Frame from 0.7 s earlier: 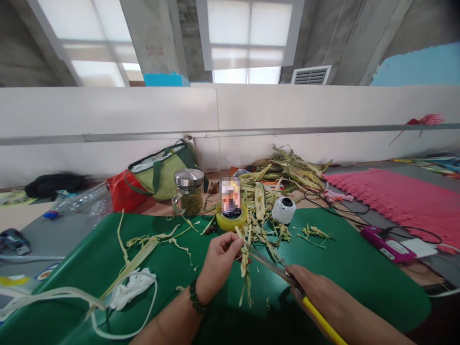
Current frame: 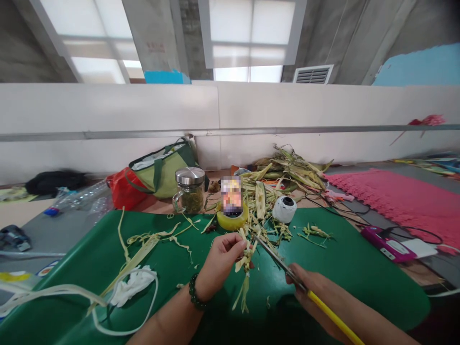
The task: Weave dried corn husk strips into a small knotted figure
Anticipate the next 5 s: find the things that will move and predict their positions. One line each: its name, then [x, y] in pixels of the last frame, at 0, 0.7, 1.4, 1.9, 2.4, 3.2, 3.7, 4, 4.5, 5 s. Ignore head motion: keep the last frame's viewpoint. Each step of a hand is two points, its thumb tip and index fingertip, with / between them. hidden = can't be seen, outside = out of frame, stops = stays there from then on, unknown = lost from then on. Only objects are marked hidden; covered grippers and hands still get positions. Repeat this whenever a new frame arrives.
scissors with red and yellow handles: [299, 285] [279, 250] [291, 259] [294, 245] [285, 244] [301, 275] [295, 277] [296, 279] [326, 262] [310, 268]
knotted corn husk figure: [247, 257] [255, 257] [261, 270] [260, 260] [259, 253] [251, 248] [249, 250] [249, 250] [250, 242] [248, 236]
left hand: [254, 240]/[247, 253] [258, 251]/[261, 261] [273, 259]/[264, 270] [275, 290]/[278, 248] [268, 252]/[266, 259] [258, 244]/[257, 247] [254, 249]/[255, 254] [256, 249]/[256, 257] [257, 242]/[256, 234] [252, 238]/[249, 229]
right hand: [292, 287]/[288, 287] [259, 253]/[261, 244] [270, 259]/[275, 248] [274, 241]/[279, 233] [261, 248]/[270, 237] [291, 313]/[287, 264] [283, 315]/[287, 276] [280, 304]/[290, 282] [304, 258]/[302, 258] [324, 277]/[309, 262]

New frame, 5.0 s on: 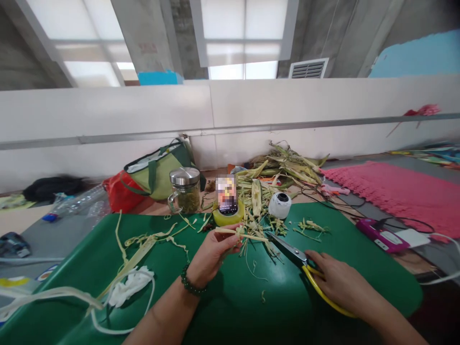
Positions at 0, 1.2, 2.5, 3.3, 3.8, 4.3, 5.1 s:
scissors with red and yellow handles: [305, 263] [314, 268] stops
knotted corn husk figure: [241, 234] [250, 247] [243, 259] [240, 254] [236, 250] [236, 247] [240, 253]
left hand: [244, 235]/[243, 227] [258, 254]/[255, 247] [247, 253]/[243, 265] [240, 249]/[242, 259] [236, 244]/[241, 252] [233, 243]/[240, 251] [243, 247]/[243, 253]
right hand: [319, 271]/[304, 257] [248, 244]/[249, 244] [239, 250]/[238, 250] [237, 244]/[243, 247] [234, 241]/[241, 247] [236, 237]/[239, 244] [237, 238]/[241, 247]

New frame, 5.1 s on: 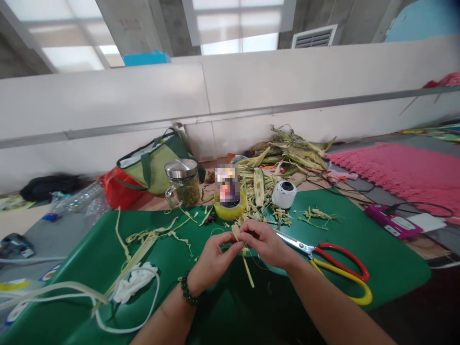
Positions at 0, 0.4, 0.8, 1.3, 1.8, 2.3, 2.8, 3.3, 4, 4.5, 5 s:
knotted corn husk figure: [243, 248] [246, 244] [242, 238] [239, 236] [236, 238] [238, 238] [239, 233] [238, 235] [241, 234] [240, 238] [243, 245]
left hand: [246, 242]/[246, 247] [248, 246]/[245, 251] [242, 240]/[241, 242] [243, 239]/[241, 238] [243, 239]/[237, 237] [242, 239]/[238, 236] [242, 238]/[239, 233] [241, 236]/[237, 233] [250, 245]/[246, 244] [248, 245]/[242, 237] [248, 243]/[241, 244]

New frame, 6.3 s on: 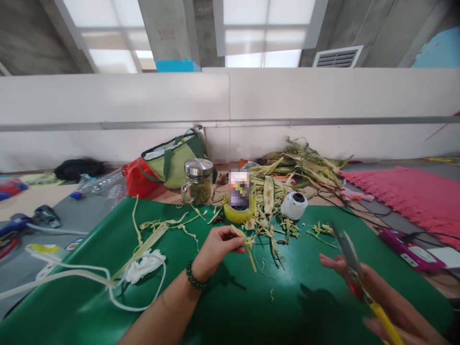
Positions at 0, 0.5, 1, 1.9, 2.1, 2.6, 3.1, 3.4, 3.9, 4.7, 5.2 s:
scissors with red and yellow handles: [346, 284] [308, 264] [300, 262] [301, 265] [302, 264] [305, 267] [299, 262] [311, 247] [277, 239] [300, 259] [306, 257]
knotted corn husk figure: [248, 242] [245, 244] [245, 246] [245, 250] [245, 251] [245, 252] [246, 255] [245, 242] [248, 238] [237, 231] [243, 237]
left hand: [251, 239]/[244, 242] [248, 240]/[244, 243] [250, 246]/[245, 245] [250, 250]/[244, 252] [250, 251]/[244, 251] [248, 251]/[244, 252] [251, 253]/[244, 253] [245, 235]/[238, 235] [254, 244]/[252, 243] [245, 232]/[235, 229] [253, 243]/[244, 242]

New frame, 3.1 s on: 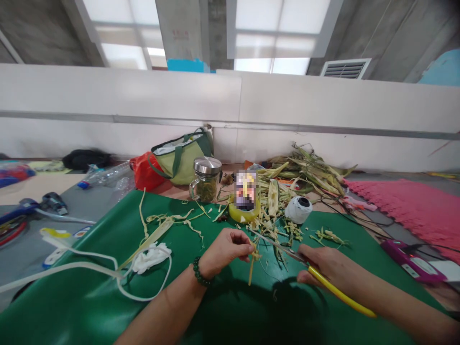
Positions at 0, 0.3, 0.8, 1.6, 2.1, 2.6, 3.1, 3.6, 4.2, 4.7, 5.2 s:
scissors with red and yellow handles: [305, 264] [320, 249] [287, 239] [305, 262] [311, 260] stops
knotted corn husk figure: [254, 253] [255, 240] [257, 236] [246, 229] [252, 235] [250, 236] [254, 243] [253, 242] [252, 245] stops
left hand: [259, 251]/[252, 251] [255, 233]/[246, 233] [264, 241]/[260, 241] [254, 230]/[243, 228] [263, 241]/[252, 241] [261, 235]/[255, 241] [263, 243]/[258, 244] [262, 241]/[258, 243] [266, 243]/[256, 246] [266, 243]/[255, 247] [266, 249]/[254, 250]
right hand: [292, 273]/[307, 270] [292, 248]/[299, 250] [264, 246]/[271, 241] [320, 272]/[303, 256] [251, 246]/[249, 247] [253, 247]/[252, 251] [264, 237]/[266, 243] [265, 234]/[262, 238] [260, 240]/[261, 245] [260, 241]/[260, 240] [261, 244]/[267, 243]

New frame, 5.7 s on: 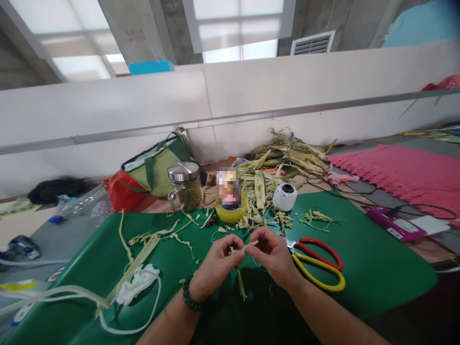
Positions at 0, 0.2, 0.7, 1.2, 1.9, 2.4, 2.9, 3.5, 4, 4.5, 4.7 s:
right hand: [244, 245]/[252, 245] [245, 246]/[252, 245] [244, 246]/[253, 246] [244, 247]/[252, 246] [245, 247]/[253, 246] [245, 247]/[252, 246] [245, 248]/[251, 246] [248, 241]/[253, 237] [252, 235]/[252, 229] [248, 240]/[251, 227] [245, 240]/[247, 230]

